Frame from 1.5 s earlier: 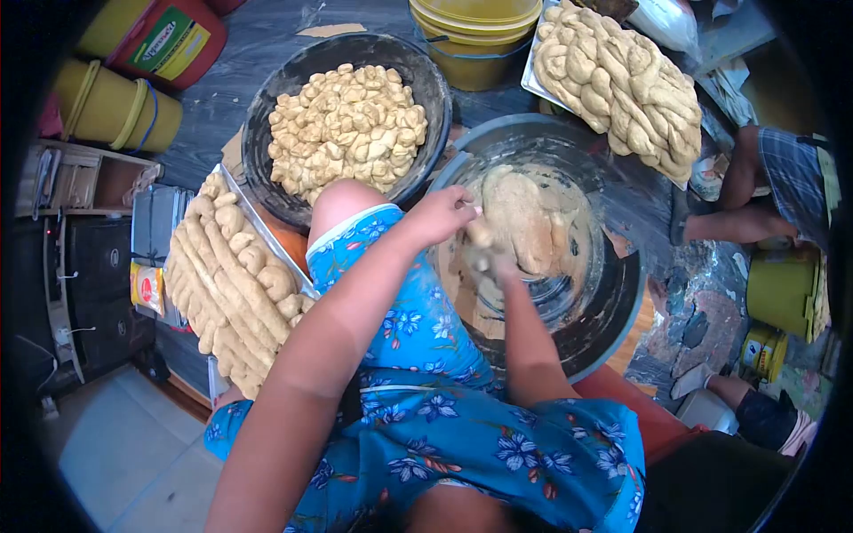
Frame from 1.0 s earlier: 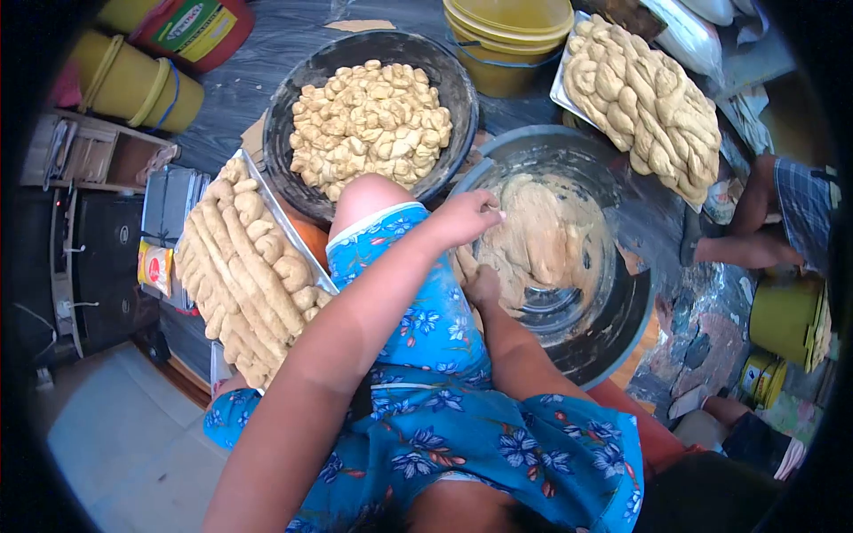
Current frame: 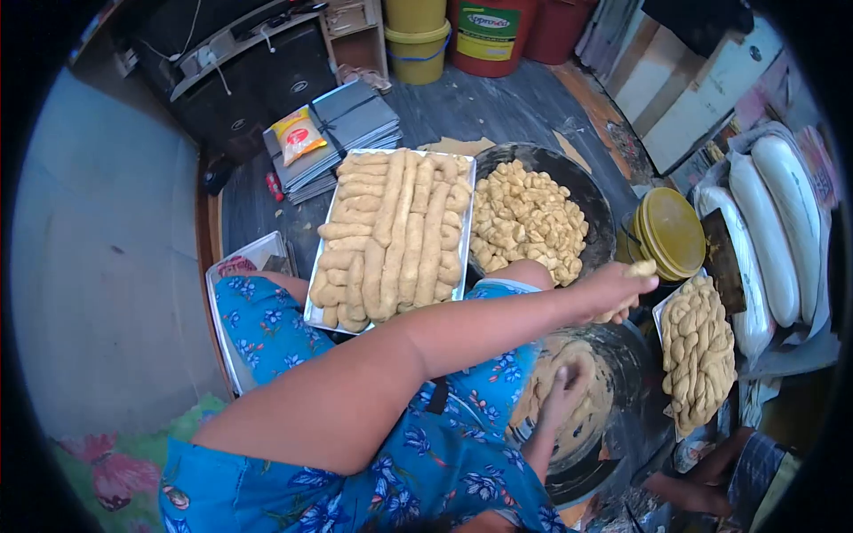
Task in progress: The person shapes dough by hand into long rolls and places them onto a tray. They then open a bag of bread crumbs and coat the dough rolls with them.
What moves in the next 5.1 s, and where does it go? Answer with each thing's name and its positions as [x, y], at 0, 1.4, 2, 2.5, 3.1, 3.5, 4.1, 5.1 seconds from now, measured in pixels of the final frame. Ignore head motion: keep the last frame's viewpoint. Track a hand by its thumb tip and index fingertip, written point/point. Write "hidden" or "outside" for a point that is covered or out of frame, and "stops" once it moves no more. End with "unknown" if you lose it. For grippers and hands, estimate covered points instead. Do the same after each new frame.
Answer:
short dough roll: [630, 284] [373, 211] [393, 194] stops
long dough roll: hidden hidden hidden hidden [553, 392] [580, 373] [568, 372] [672, 384]
left hand: [652, 286]/[642, 292] [388, 156]/[386, 149] [376, 141]/[382, 119] [552, 327]/[566, 298] [557, 305]/[562, 285] [565, 297]/[568, 282] [568, 292]/[569, 279] [627, 102]/[635, 76]
right hand: [561, 368]/[580, 359] [360, 259]/[357, 244] [506, 313]/[507, 302] [558, 416]/[561, 412] [553, 392]/[568, 392] [577, 367]/[595, 369] [558, 384]/[566, 378] [672, 403]/[682, 396]

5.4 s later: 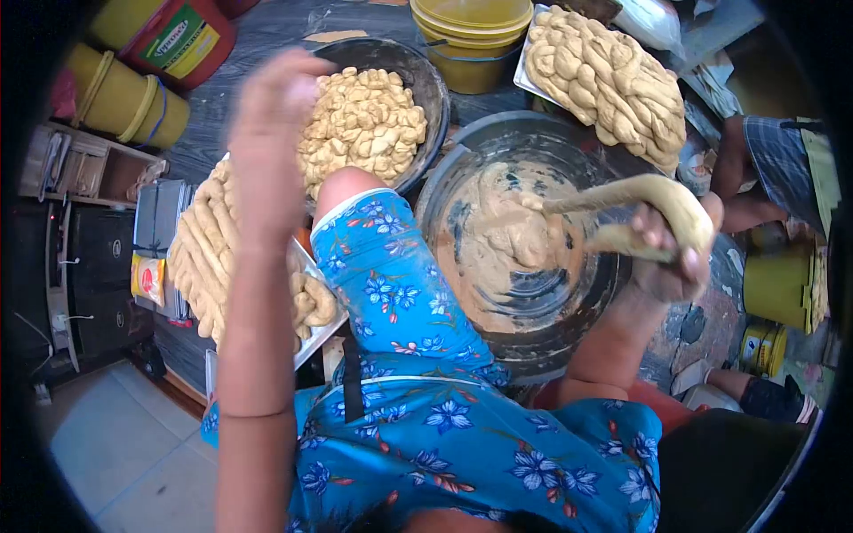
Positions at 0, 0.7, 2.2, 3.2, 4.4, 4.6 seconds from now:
long dough roll: [653, 189] [514, 236] [499, 248] [599, 181] [194, 335] [203, 313]
left hand: [307, 94]/[312, 68] [464, 199]/[461, 188] [468, 198]/[467, 197] [507, 243]/[508, 221] [191, 453]/[181, 409] [214, 409]/[206, 379]
right hand: [694, 252]/[696, 218] [560, 254]/[573, 248] [544, 255]/[554, 246] [667, 223]/[667, 144] [158, 242]/[160, 223] [150, 239]/[156, 227]

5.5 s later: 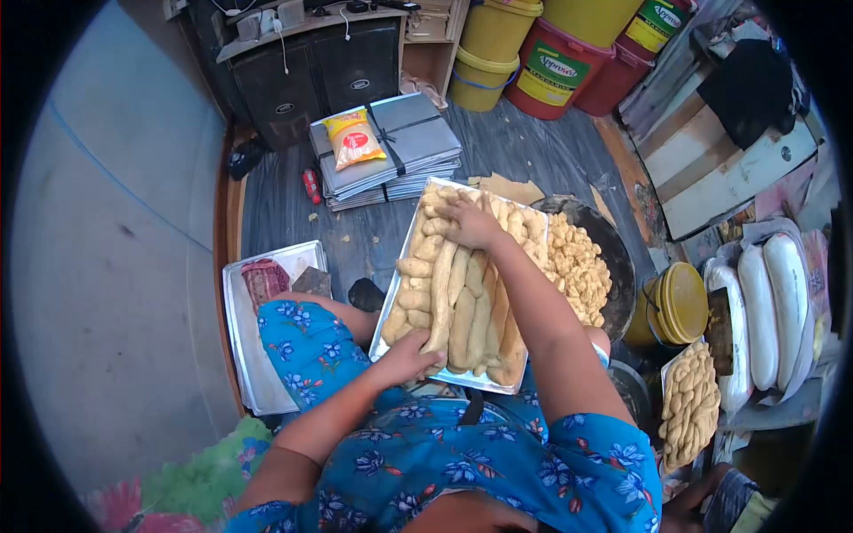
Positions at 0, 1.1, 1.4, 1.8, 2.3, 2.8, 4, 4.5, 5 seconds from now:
long dough roll: [443, 273] [444, 264] [453, 250] stops
long dough roll: hidden hidden hidden hidden hidden hidden [589, 430] [589, 450] [588, 437]
left hand: [444, 357]/[438, 349] [400, 326]/[404, 304] [428, 331]/[422, 305] [420, 317]/[408, 297] [421, 305]/[413, 281] [638, 396]/[651, 369] [605, 401]/[610, 390] stops
right hand: [446, 231]/[441, 210] [434, 368]/[417, 350] [436, 377]/[424, 359] [443, 381]/[431, 363] [473, 387]/[462, 369] [615, 397]/[618, 392] [581, 438]/[588, 436] [586, 455]/[589, 453] [600, 433]/[600, 428]

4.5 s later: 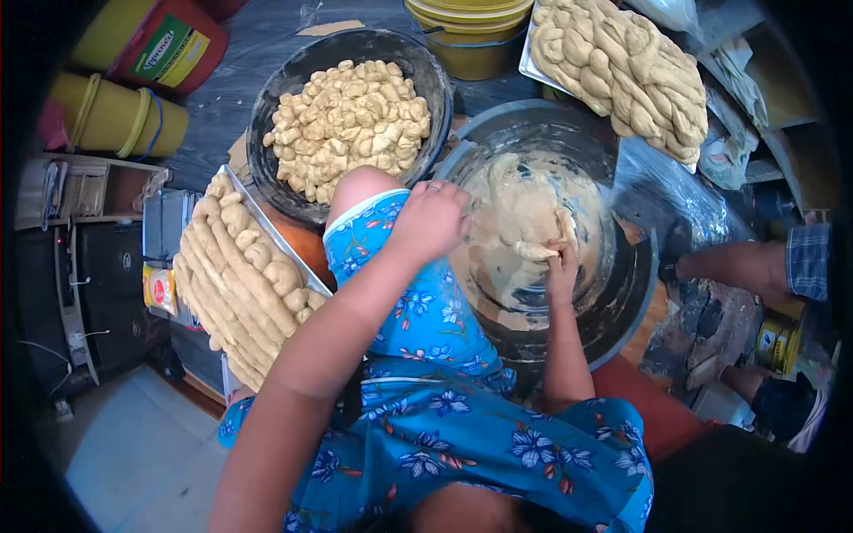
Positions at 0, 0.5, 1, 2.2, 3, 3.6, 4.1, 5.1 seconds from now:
long dough roll: [549, 245] [529, 236] [461, 248] [589, 235] [180, 319] [212, 314] [218, 331] [194, 305]
left hand: [467, 219]/[463, 200] [462, 217]/[457, 201] [459, 215]/[453, 196] [514, 310]/[518, 270] [215, 359]/[198, 352] [218, 351]/[209, 343] [227, 361]/[220, 350] [187, 307]/[193, 299]
right hand: [553, 253]/[553, 249] [537, 218]/[534, 209] [457, 270]/[468, 248] [699, 224]/[688, 176] [133, 290]/[134, 275] [170, 284]/[166, 269] [190, 326]/[181, 310] [547, 176]/[545, 163]

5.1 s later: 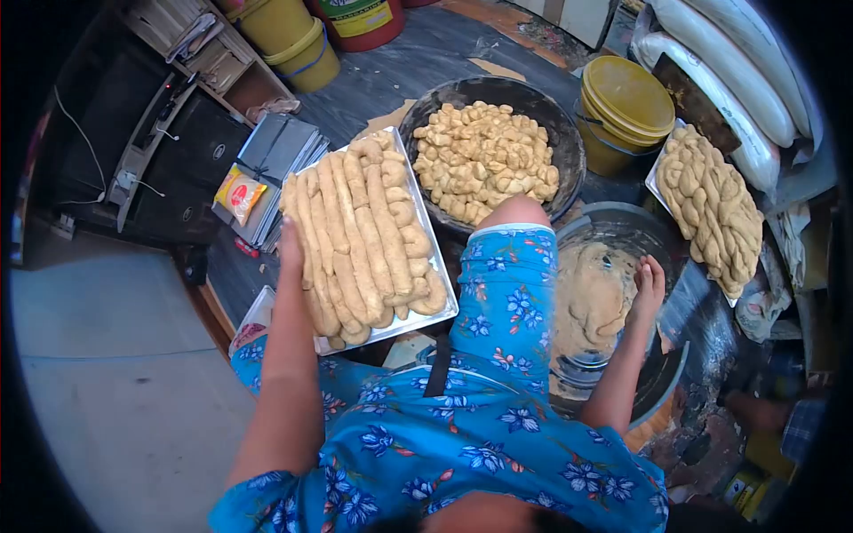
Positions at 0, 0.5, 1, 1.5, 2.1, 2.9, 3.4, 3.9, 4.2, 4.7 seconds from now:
dough roll: hidden hidden [620, 328] [617, 326] [578, 338] [386, 263] [363, 285] [354, 290] stops
left hand: [289, 219]/[290, 218] [303, 214]/[282, 208] [577, 228]/[576, 175] [598, 255]/[594, 230] [592, 261]/[591, 236] [342, 293]/[340, 271] [334, 299]/[323, 275] [600, 277]/[611, 251] [591, 261]/[593, 240] [585, 249]/[584, 232]
right hand: [646, 263]/[645, 255] [607, 271]/[606, 269] [593, 328]/[613, 331] [612, 331]/[618, 332] [575, 344]/[578, 338] [437, 251]/[433, 239] [439, 243]/[442, 234] [606, 295]/[613, 290] [590, 294]/[603, 288] [559, 287]/[570, 279]

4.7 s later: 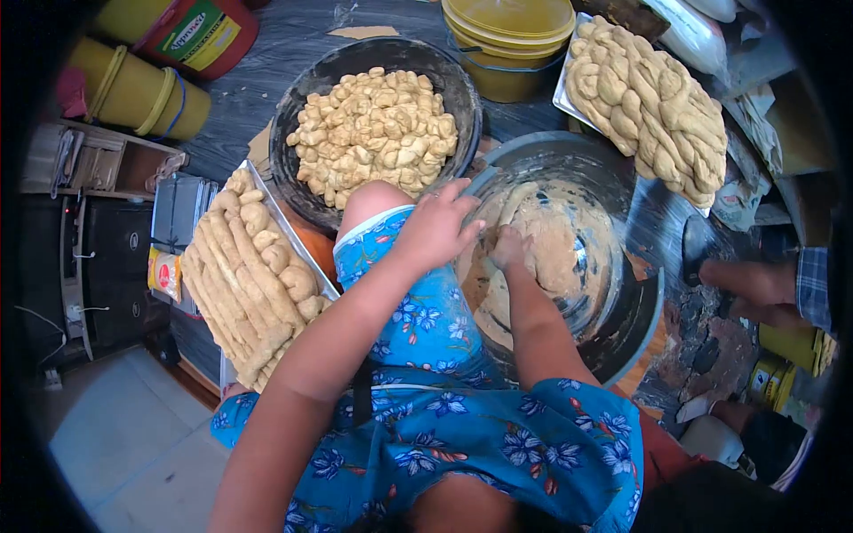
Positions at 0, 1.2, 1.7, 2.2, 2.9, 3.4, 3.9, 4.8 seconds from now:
dough roll: [494, 244] [514, 251] [496, 248] [488, 262] [426, 310] [224, 345] [249, 345] [259, 342]
left hand: [479, 225]/[475, 201] [466, 253]/[465, 232] [470, 244]/[469, 226] [466, 240]/[465, 224] [438, 337]/[432, 257] [226, 373]/[215, 352] [256, 350]/[237, 333] [508, 272]/[506, 235]
right hand: [492, 246]/[503, 232] [529, 287]/[543, 266] [476, 282]/[489, 270] [490, 259]/[482, 256] [422, 413]/[398, 332] [259, 317]/[244, 291] [267, 356]/[257, 327] [561, 274]/[571, 270]

